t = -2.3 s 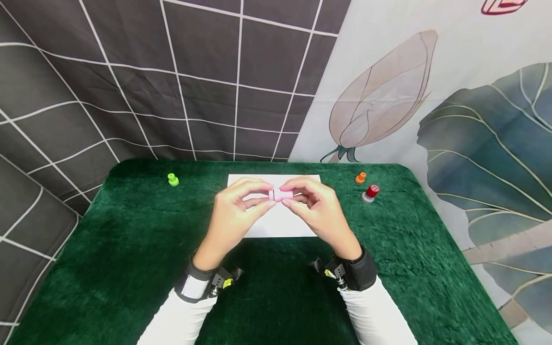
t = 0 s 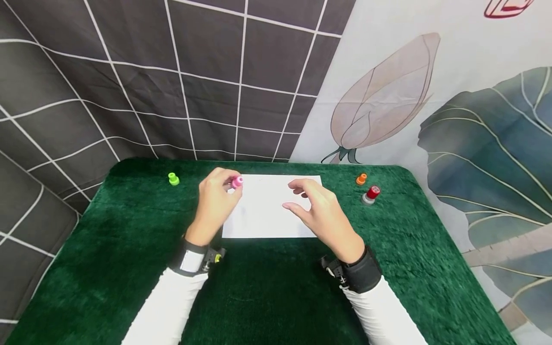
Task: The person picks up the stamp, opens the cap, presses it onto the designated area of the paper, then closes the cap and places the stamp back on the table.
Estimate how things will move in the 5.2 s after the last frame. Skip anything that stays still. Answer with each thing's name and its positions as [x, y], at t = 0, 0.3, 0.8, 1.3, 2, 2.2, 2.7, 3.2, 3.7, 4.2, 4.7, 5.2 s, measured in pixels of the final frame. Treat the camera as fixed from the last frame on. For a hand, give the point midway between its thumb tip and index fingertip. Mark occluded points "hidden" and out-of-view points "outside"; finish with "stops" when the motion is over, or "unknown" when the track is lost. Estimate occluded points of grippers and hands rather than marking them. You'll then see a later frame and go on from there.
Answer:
pink stamp: [236, 182] [223, 176] [211, 172] [209, 175] stops
orange stamp: [361, 178] [361, 178] [361, 178] [361, 178] [361, 178] [361, 178] [361, 178] [361, 178] [362, 181] [360, 178] [349, 172] [320, 187]
left hand: [243, 180] [227, 175] [216, 173] [213, 175] [211, 171] [219, 167] [249, 187] [260, 215] [267, 231] [267, 230] [272, 217] [279, 198]
right hand: [290, 197] [300, 196] [327, 177] [348, 167] [357, 164] [360, 165] [363, 172] [363, 175] [364, 179] [363, 179] [350, 173] [319, 187]

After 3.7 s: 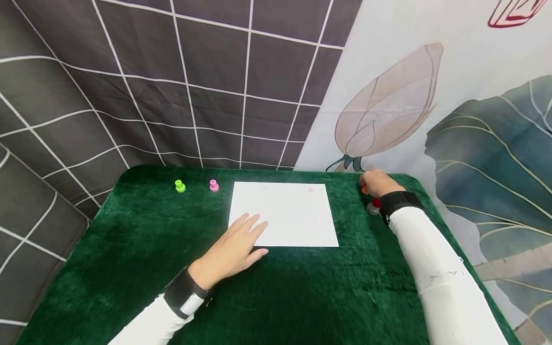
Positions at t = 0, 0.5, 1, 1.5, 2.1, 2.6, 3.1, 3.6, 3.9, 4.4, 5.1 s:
orange stamp: [365, 189] [363, 186] [351, 179] [319, 193] [304, 204] [300, 206] [298, 209] [298, 211] [298, 210] [299, 211] [311, 204]
orange stamp cap: hidden hidden hidden hidden [294, 202] [290, 204] [287, 206] [287, 208] [287, 208] [288, 208] [275, 200]
left hand: [270, 239] [270, 237] [275, 225] [281, 206] [292, 201] [295, 206] [293, 207] [293, 209] [293, 209] [293, 210] [280, 201]
right hand: [369, 187] [368, 186] [354, 180] [323, 195] [305, 207] [302, 210] [300, 211] [300, 214] [300, 213] [300, 214] [310, 205]

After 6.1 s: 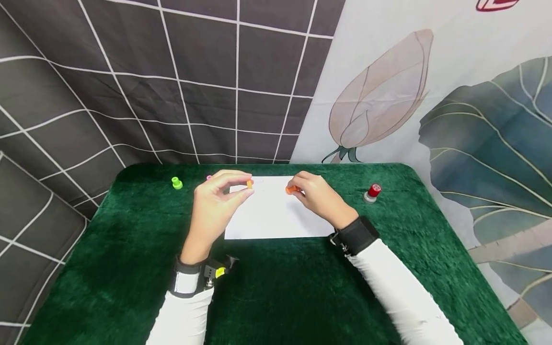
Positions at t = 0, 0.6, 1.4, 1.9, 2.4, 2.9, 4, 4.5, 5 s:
orange stamp cap: [249, 183] [248, 181] [248, 181] [250, 183] [251, 183] [249, 183] [260, 187] [271, 192] [277, 194]
left hand: [256, 183] [253, 182] [253, 183] [257, 184] [256, 185] [254, 183] [266, 187] [277, 194] [283, 197]

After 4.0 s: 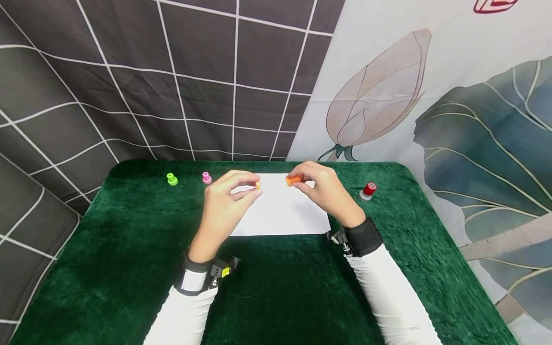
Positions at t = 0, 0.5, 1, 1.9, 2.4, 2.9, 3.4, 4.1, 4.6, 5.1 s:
orange stamp: [294, 179] [295, 185] [290, 190] [283, 192] [277, 192] [275, 195] [241, 189] [182, 191] [168, 199] [169, 205]
orange stamp cap: [258, 185] [269, 189] [276, 192] [274, 193] [270, 193] hidden hidden hidden hidden hidden
left hand: [264, 185] [276, 191] [281, 194] [281, 195] [280, 193] [278, 194] [247, 189] [186, 191] [172, 199] [172, 205]
right hand: [294, 183] [297, 189] [292, 195] [286, 196] [286, 193] [282, 196] [299, 191] [338, 174] [355, 168] [362, 169]

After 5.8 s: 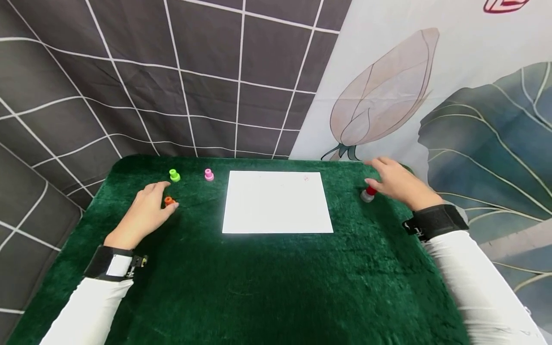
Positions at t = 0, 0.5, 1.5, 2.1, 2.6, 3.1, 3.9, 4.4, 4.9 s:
red and grey stamp: [371, 192] [372, 190] [369, 188] [349, 182] [320, 187] [303, 192] [298, 194] stops
grey stamp cap: [367, 196] [367, 196] [363, 194] [337, 185] [307, 188] [286, 191] [281, 193] stops
left hand: [175, 195] [210, 198] [243, 216] [260, 201] [285, 192] [290, 192] [286, 195] stops
right hand: [370, 173] [374, 185] [369, 191] [352, 186] [324, 191] [305, 197] [299, 199] stops

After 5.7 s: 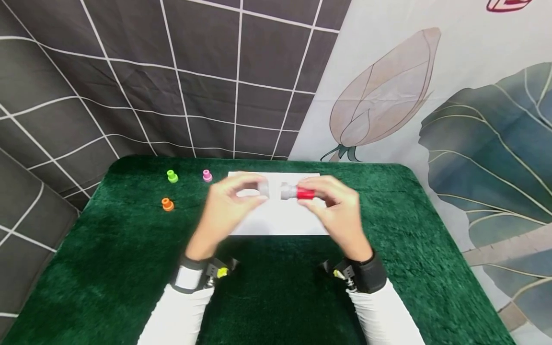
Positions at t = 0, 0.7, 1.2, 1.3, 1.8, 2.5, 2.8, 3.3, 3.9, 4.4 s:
red and grey stamp: [298, 193] [312, 189] [310, 187] [310, 184] [308, 186] stops
grey stamp cap: [263, 189] [255, 187] [246, 185] [245, 185] [245, 186] [250, 187] stops
left hand: [268, 190] [259, 188] [251, 185] [250, 185] [251, 186] [256, 188] stops
right hand: [306, 195] [316, 191] [315, 187] [315, 186] [311, 185] stops

